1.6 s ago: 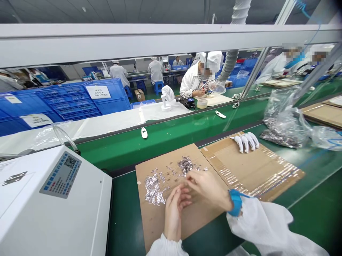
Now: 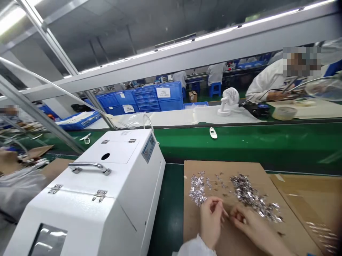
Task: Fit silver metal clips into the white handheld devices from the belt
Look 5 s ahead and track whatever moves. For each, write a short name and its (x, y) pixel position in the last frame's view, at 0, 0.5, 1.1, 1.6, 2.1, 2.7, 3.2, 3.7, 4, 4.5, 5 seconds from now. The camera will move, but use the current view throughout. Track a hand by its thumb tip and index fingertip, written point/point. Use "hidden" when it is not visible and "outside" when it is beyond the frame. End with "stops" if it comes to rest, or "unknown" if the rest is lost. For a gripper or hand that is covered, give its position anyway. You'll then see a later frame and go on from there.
white handheld device: hidden (161, 144) (178, 140) (221, 170) (225, 181) (223, 184) (221, 186) (186, 187) (196, 196) (215, 203) (216, 208)
wooden-handled pressing tool: hidden hidden (242, 221) (262, 186) (253, 194) hidden hidden hidden hidden (237, 205) (255, 201)
left hand: (224, 199)/(224, 204) (191, 153)/(190, 147) (178, 135)/(178, 135) (213, 154)/(221, 152) (216, 162)/(220, 156) (212, 165)/(216, 160) (210, 167)/(213, 162) (180, 176)/(185, 172) (191, 183)/(197, 182) (209, 184)/(214, 182) (210, 189)/(218, 191)
right hand: (234, 218)/(233, 221) (230, 219)/(231, 224) (228, 218)/(229, 221) (236, 173)/(235, 173) (231, 183)/(227, 181) (229, 183)/(224, 181) (229, 191)/(221, 185) (221, 196)/(220, 197) (222, 194)/(221, 196) (220, 199)/(216, 199) (236, 186)/(232, 194)

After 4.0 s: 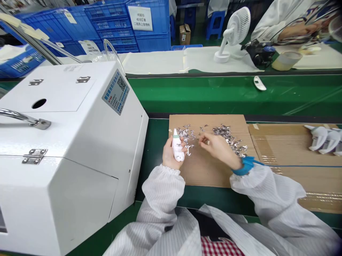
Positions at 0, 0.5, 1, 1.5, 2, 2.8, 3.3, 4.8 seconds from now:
white handheld device: (177, 146) (195, 150) (196, 153) (203, 164) (201, 164) (196, 164) (204, 106) (239, 82)
wooden-handled pressing tool: hidden (214, 149) (235, 145) (216, 154) (214, 154) (229, 149) (224, 127) (225, 151)
left hand: (174, 136)/(179, 134) (191, 136)/(195, 133) (191, 140)/(199, 140) (195, 148)/(200, 148) (195, 147)/(199, 147) (193, 148)/(199, 147) (192, 136)/(197, 135) (207, 148)/(206, 157)
right hand: (201, 143)/(200, 144) (199, 147)/(196, 147) (219, 134)/(213, 141) (245, 129)/(242, 159) (235, 130)/(231, 158) (261, 115)/(256, 147) (201, 113)/(209, 120) (205, 150)/(206, 151)

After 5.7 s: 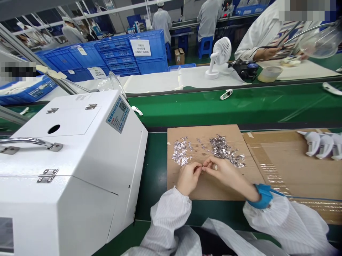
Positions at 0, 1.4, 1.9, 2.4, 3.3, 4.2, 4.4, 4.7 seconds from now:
white handheld device: (137, 110) (154, 97) (191, 132) (197, 149) (171, 159) (185, 163) (187, 163) (181, 163)
wooden-handled pressing tool: (215, 168) hidden (227, 144) hidden hidden hidden hidden (221, 146)
left hand: (201, 168)/(205, 171) (146, 78)/(153, 74) (189, 121)/(188, 113) (195, 137)/(191, 126) (168, 148)/(170, 144) (186, 150)/(183, 144) (186, 150)/(184, 144) (179, 153)/(184, 150)

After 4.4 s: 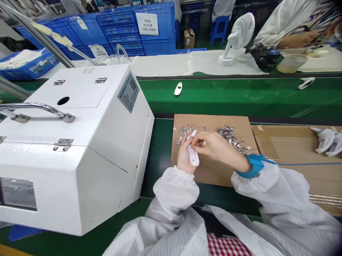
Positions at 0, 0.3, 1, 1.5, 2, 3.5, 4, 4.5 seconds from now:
white handheld device: (192, 149) (187, 149) (201, 160) (202, 162) (202, 161) (207, 67) stops
white handheld device: hidden hidden hidden (155, 101) (155, 101) hidden (172, 118) (182, 130)
wooden-handled pressing tool: hidden (233, 134) (219, 149) (219, 150) (212, 153) hidden hidden hidden
left hand: (192, 137)/(191, 131) (185, 140)/(190, 137) (200, 147)/(200, 148) stops
right hand: (194, 147)/(194, 151) (214, 127)/(214, 134) (244, 119)/(242, 147) (240, 121)/(238, 148) (226, 134)/(223, 157) (224, 109)/(224, 110) unknown

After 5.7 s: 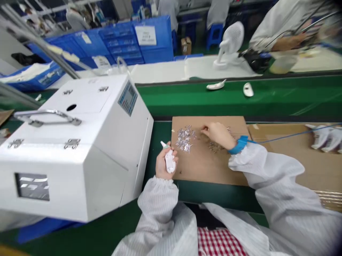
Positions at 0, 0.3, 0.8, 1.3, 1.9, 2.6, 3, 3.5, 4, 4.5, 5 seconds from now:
white handheld device: (169, 158) (158, 161) (165, 162) (186, 156) (187, 153) (176, 156) (175, 156) (183, 155) (186, 156) (195, 158) (198, 159)
wooden-handled pressing tool: hidden hidden hidden (222, 158) hidden hidden hidden (206, 155) (222, 154) (207, 148) (212, 150)
left hand: (172, 148)/(170, 144) (166, 151)/(164, 146) (173, 149)/(176, 146) (192, 144)/(193, 139) (192, 144)/(194, 140) (174, 148)/(179, 147) (177, 148)/(181, 147) (188, 145)/(190, 144) (191, 147)/(195, 148) (199, 149)/(199, 152) (200, 151)/(198, 152)
right hand: (202, 133)/(202, 134) (185, 173)/(183, 171) (190, 160)/(187, 162) (204, 155)/(200, 154) (206, 161)/(198, 156) (195, 143)/(192, 145) (197, 145)/(195, 146) (192, 154)/(192, 157) (209, 135)/(208, 142) (224, 117)/(223, 143) (226, 121)/(228, 147)

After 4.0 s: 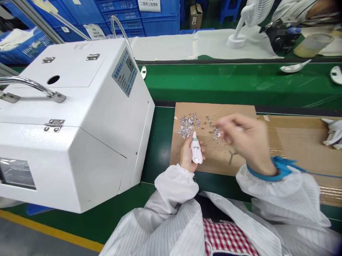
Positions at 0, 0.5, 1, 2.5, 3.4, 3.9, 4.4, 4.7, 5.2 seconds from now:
white handheld device: (196, 149) (205, 150) (210, 152) (218, 81) (280, 39) stops
white handheld device: hidden hidden hidden (147, 88) (155, 85) (175, 83) (200, 110) (203, 113) (196, 118)
wooden-handled pressing tool: (231, 146) (217, 139) (223, 142) (222, 115) hidden hidden (222, 112) (224, 116) (226, 121)
left hand: (194, 136)/(198, 137) (202, 139)/(201, 141) (202, 140)/(200, 142) (188, 128)/(189, 127) (157, 90)/(158, 86) (170, 78)/(175, 77) (192, 100)/(196, 94) (194, 104)/(197, 95) (189, 112)/(194, 107)
right hand: (219, 124)/(216, 132) (247, 101)/(236, 134) (249, 106)/(242, 139) (201, 105)/(202, 110) (216, 115)/(212, 118) (217, 114)/(215, 117) (206, 109)/(203, 111) (207, 114)/(202, 116) (210, 114)/(204, 114)

